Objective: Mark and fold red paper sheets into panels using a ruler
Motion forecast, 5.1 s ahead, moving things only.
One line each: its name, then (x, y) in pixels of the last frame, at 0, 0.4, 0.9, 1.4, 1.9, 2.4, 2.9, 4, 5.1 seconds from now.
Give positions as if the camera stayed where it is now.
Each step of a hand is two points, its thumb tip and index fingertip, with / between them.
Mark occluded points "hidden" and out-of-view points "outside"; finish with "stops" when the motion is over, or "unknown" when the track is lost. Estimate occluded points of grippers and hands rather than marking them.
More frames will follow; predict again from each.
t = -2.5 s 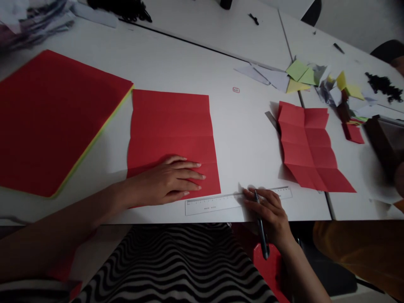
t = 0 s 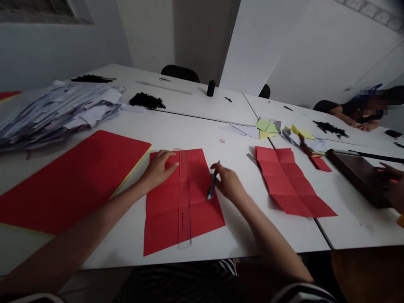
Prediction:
clear plastic ruler: (184, 195) (188, 191) (191, 190) (189, 195) (188, 195) (188, 194) stops
black pen: (213, 181) (225, 177) (237, 173) stops
left hand: (178, 163)/(177, 157) (188, 175)/(189, 165) (190, 175)/(191, 165) (187, 175)/(188, 166) (187, 175)/(188, 165) (188, 177)/(189, 165) (190, 180)/(189, 164) stops
right hand: (213, 177)/(210, 171) (231, 169)/(223, 159) (203, 188)/(199, 175) stops

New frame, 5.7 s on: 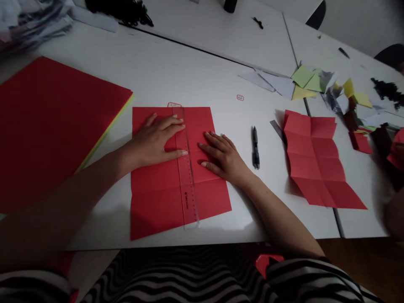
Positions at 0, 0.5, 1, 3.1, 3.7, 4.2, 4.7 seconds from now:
creased red paper sheet: (176, 166) (174, 171) (176, 172) (169, 175) (165, 178) (164, 175) (168, 177)
clear plastic ruler: (185, 164) (182, 171) (182, 171) hidden hidden (175, 176) (176, 177)

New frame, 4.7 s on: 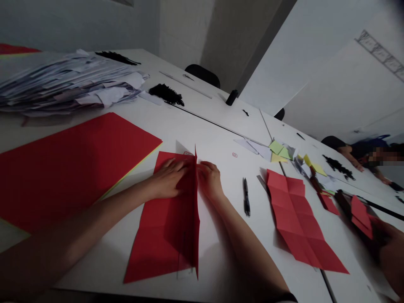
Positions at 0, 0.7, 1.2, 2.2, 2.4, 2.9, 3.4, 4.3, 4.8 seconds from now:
creased red paper sheet: (175, 212) (173, 212) (174, 212) (173, 212) (173, 213) (173, 213) (174, 212) (190, 211) (203, 205)
clear plastic ruler: (183, 214) (183, 215) (181, 217) hidden hidden hidden hidden (189, 211) (190, 208)
right hand: (200, 170)/(195, 166) (199, 160)/(195, 159) (199, 162)/(194, 159) (201, 173)/(192, 169) (198, 175)/(192, 171) (201, 191)/(192, 183) (206, 247)/(193, 232) (219, 194)/(215, 179) (231, 189)/(226, 183)

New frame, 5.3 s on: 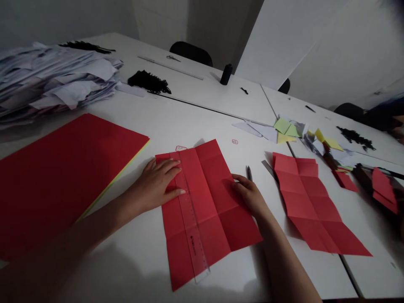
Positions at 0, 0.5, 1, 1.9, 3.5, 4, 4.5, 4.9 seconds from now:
creased red paper sheet: (202, 205) (206, 198) (205, 195) (203, 205) (201, 203) (202, 201) (201, 198) (204, 202)
clear plastic ruler: (189, 212) (193, 203) (192, 200) (191, 213) (192, 212) (193, 208) (192, 204) (192, 208)
left hand: (184, 190)/(182, 175) (192, 189)/(188, 172) (192, 190)/(188, 172) (186, 195)/(184, 175) (185, 195)/(191, 174) (189, 195)/(188, 172) (190, 193)/(186, 171) (187, 195)/(184, 173)

